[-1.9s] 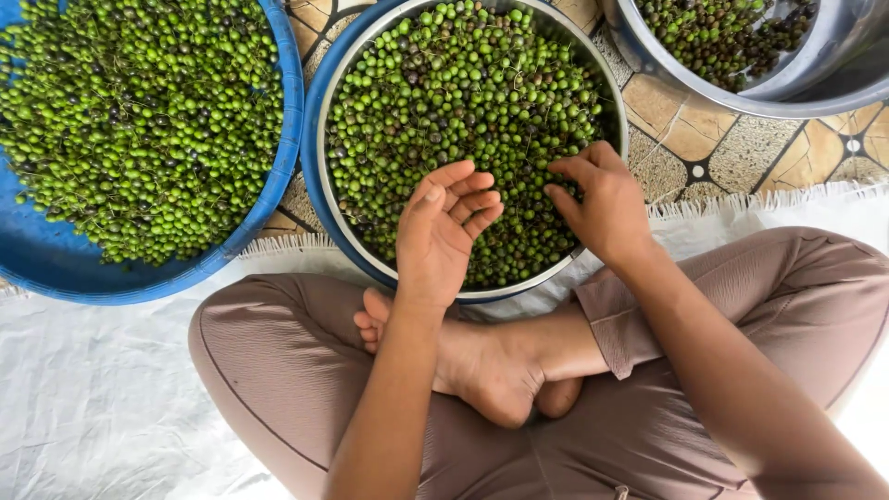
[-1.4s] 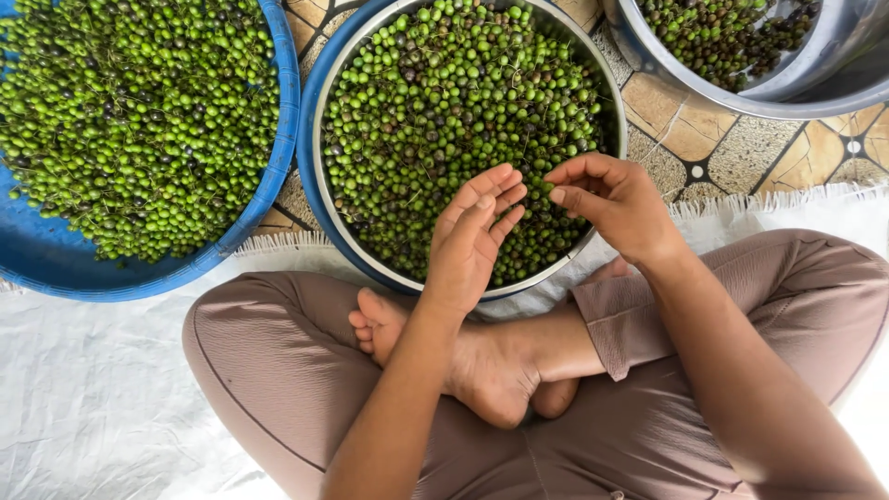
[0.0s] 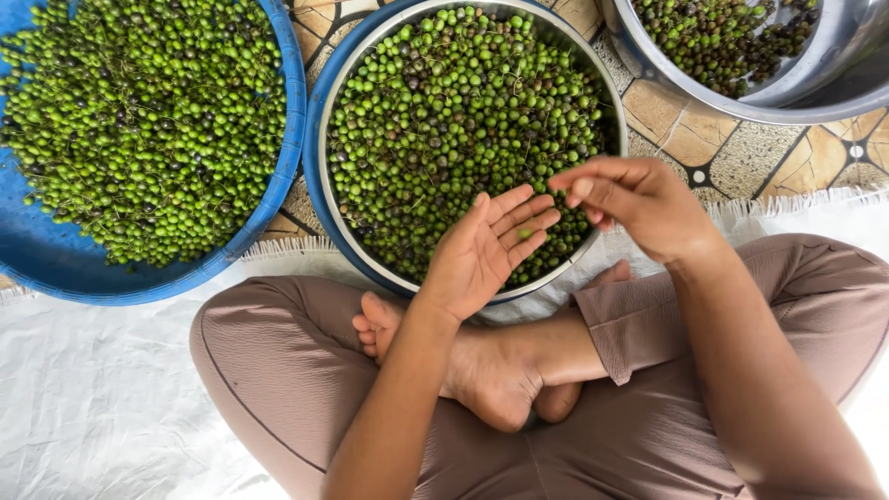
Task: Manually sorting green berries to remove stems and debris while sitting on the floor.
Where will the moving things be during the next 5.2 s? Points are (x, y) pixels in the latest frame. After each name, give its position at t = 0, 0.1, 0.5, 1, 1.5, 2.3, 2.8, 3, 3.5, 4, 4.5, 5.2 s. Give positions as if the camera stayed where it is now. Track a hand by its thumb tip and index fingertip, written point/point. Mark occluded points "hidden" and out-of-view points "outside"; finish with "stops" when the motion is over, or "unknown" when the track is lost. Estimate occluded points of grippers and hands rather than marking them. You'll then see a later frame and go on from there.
handful of green berries: (525, 233) (499, 239) (495, 209) hidden hidden (504, 223) (387, 208) (405, 212) (452, 224) (434, 207) (435, 206) (443, 208)
left hand: (483, 196)/(532, 187) (477, 193)/(530, 187) (499, 214)/(507, 177) (471, 192)/(485, 194) (471, 189)/(481, 195) (483, 192)/(521, 192) (380, 177)/(394, 161) (396, 179)/(410, 160) (429, 191)/(469, 180) (415, 183)/(444, 168) (419, 184)/(446, 169) (420, 181)/(459, 171)
right hand: (582, 186)/(558, 182) (594, 163)/(579, 157) (582, 166)/(581, 152) (550, 175)/(550, 169) (552, 182)/(539, 170) (523, 209)/(510, 202) (529, 151)/(522, 149) (512, 156)/(511, 149) (471, 209)/(471, 208) (495, 160)/(500, 148) (490, 164)/(494, 155) (486, 147)/(487, 143)

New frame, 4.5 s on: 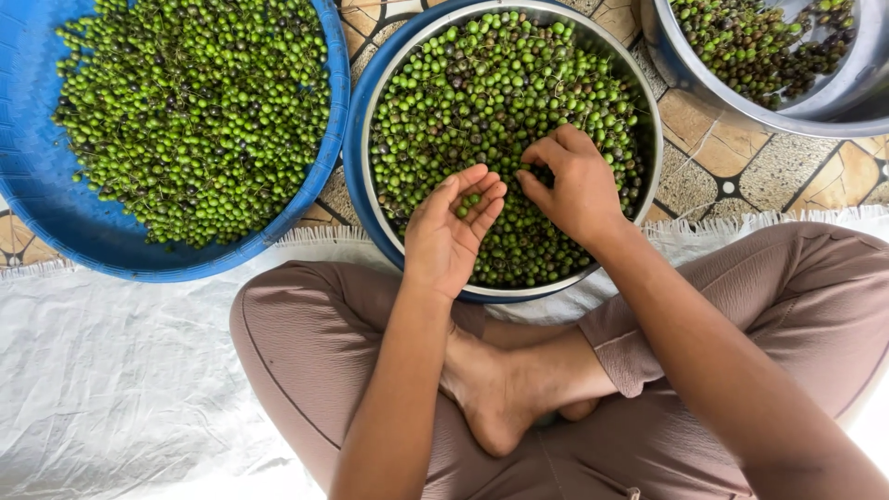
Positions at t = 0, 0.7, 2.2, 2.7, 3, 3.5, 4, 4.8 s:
handful of green berries: (468, 204) (476, 207) (502, 198) (494, 189) (502, 190) (481, 199) (460, 207) (461, 207)
left hand: (454, 182)/(481, 169) (457, 179)/(493, 172) (501, 202)/(506, 181) (489, 193)/(491, 178) (494, 195)/(495, 182) (486, 193)/(498, 187) (450, 180)/(474, 174) (450, 179)/(474, 172)
right hand: (525, 166)/(529, 158) (524, 149)/(525, 145) (577, 151)/(560, 142) (527, 160)/(525, 162) (514, 196)/(509, 175) (662, 93)/(659, 78) (541, 147)/(531, 139) (517, 173)/(522, 163)

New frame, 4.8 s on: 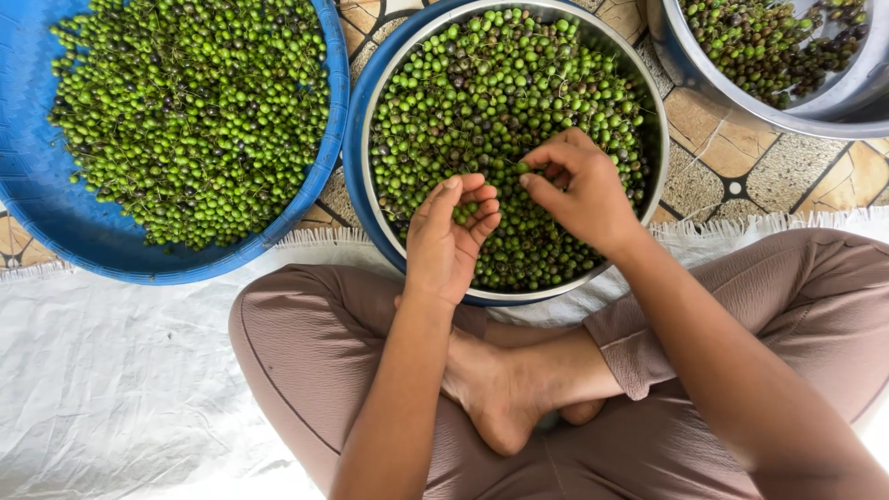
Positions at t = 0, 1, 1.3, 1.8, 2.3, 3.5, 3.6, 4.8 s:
handful of green berries: (465, 212) (474, 216) (500, 223) (473, 209) (447, 206) (488, 217) (483, 213) (413, 199)
small green berry: (524, 168) (518, 200) hidden hidden hidden hidden hidden hidden
left hand: (454, 184)/(478, 177) (508, 202)/(507, 190) (497, 200)/(512, 194) (449, 178)/(488, 170) (429, 183)/(463, 169) (464, 182)/(506, 177) (453, 179)/(496, 170) (376, 187)/(405, 161)
right hand: (523, 177)/(528, 167) (520, 213)/(519, 199) (520, 219)/(514, 203) (579, 172)/(577, 165) (539, 234)/(537, 226) (536, 218)/(535, 202) (542, 210)/(538, 190) (486, 215)/(482, 203)

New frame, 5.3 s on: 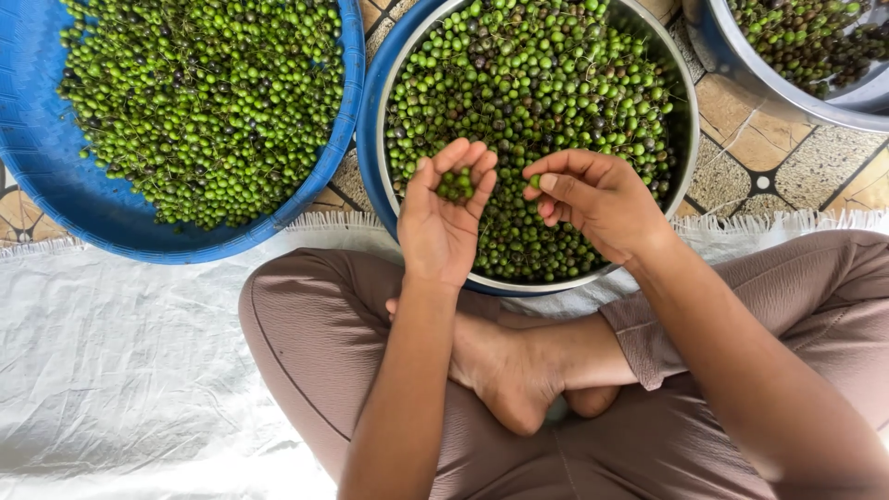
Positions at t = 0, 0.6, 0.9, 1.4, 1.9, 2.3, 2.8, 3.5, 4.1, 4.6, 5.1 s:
handful of green berries: (456, 185) (474, 191) (484, 196) (441, 185) (467, 189) (503, 211) (499, 218) (501, 217) (503, 216) (525, 226) (519, 220)
small green berry: (535, 182) (531, 185) (511, 182) hidden hidden hidden hidden hidden hidden hidden hidden
sprig of dark and green berries: hidden hidden hidden hidden hidden hidden hidden hidden (602, 158) (570, 190) (566, 197)
left hand: (424, 161)/(463, 143) (452, 162)/(490, 150) (464, 165)/(502, 155) (415, 165)/(443, 148) (448, 165)/(477, 149) (490, 185)/(517, 173) (483, 180)/(525, 184) (480, 181)/(523, 180) (494, 181)/(529, 182) (542, 207)/(554, 196) (549, 213)/(550, 198)
right hand: (545, 181)/(529, 173) (542, 187)/(528, 174) (539, 177)/(530, 170) (496, 216)/(489, 200) (537, 195)/(530, 185) (550, 186)/(537, 173) (602, 144)/(602, 111) (609, 151)/(607, 129) (629, 137)/(616, 146) (596, 165)/(570, 167) (580, 188)/(565, 169)

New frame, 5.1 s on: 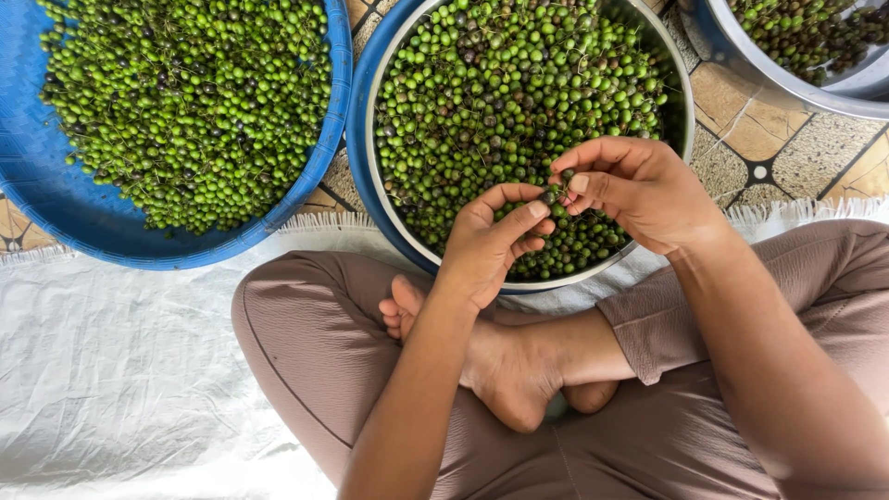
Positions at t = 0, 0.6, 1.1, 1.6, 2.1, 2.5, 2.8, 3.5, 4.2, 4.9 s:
handful of green berries: (511, 215) (519, 229) (516, 230) (513, 227) (514, 226) (521, 224) (517, 221) (522, 217) (426, 175) hidden
sprig of dark and green berries: (558, 190) (550, 187) (548, 186) (546, 190) (544, 190) (541, 193) (532, 207) (540, 200) hidden hidden
left hand: (541, 207)/(543, 192) (532, 200)/(541, 191) (530, 199)/(542, 186) (523, 193)/(529, 182) (525, 196)/(531, 180) (526, 192)/(541, 182) (514, 192)/(540, 188) (516, 196)/(538, 185) (381, 158)/(421, 143) (129, 196)/(158, 145)
right hand: (572, 182)/(556, 162) (569, 178)/(550, 164) (566, 197)/(539, 170) (568, 192)/(552, 174) (561, 194)/(558, 172) (567, 190)/(555, 160) (580, 175)/(569, 155) (556, 201)/(546, 172) (584, 163)/(581, 153) (590, 157)/(586, 142)

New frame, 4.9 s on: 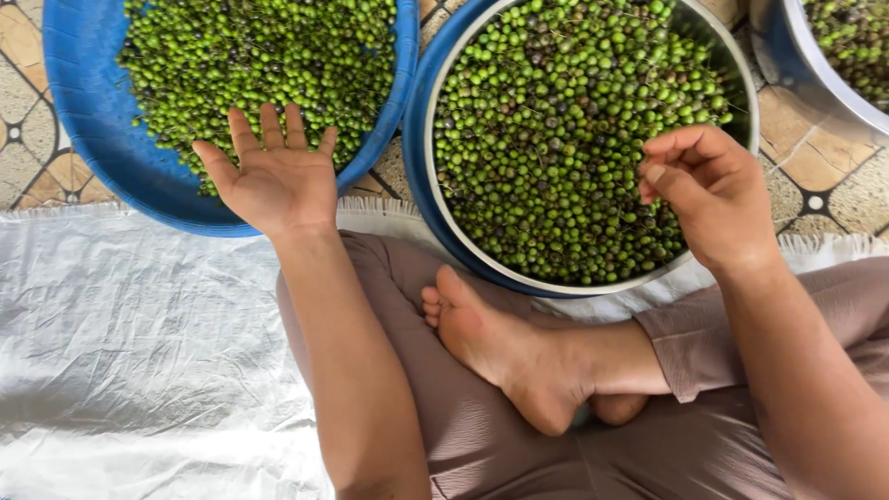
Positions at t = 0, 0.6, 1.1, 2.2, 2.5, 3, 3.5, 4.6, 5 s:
left hand: (203, 157)/(229, 114) (499, 174)/(511, 142) (527, 175)/(538, 153) (572, 205)/(598, 195) (520, 178)/(553, 157) (467, 182)/(500, 157) (511, 180)/(540, 163) (590, 221)/(589, 203) (583, 216)/(585, 204)
right hand: (650, 166)/(648, 150) (628, 229)/(623, 220) (574, 230)/(581, 219) outside/(836, 72) (718, 138)/(695, 139) (572, 227)/(571, 215) (597, 221)/(592, 223) (598, 217)/(601, 215) outside/(883, 60)

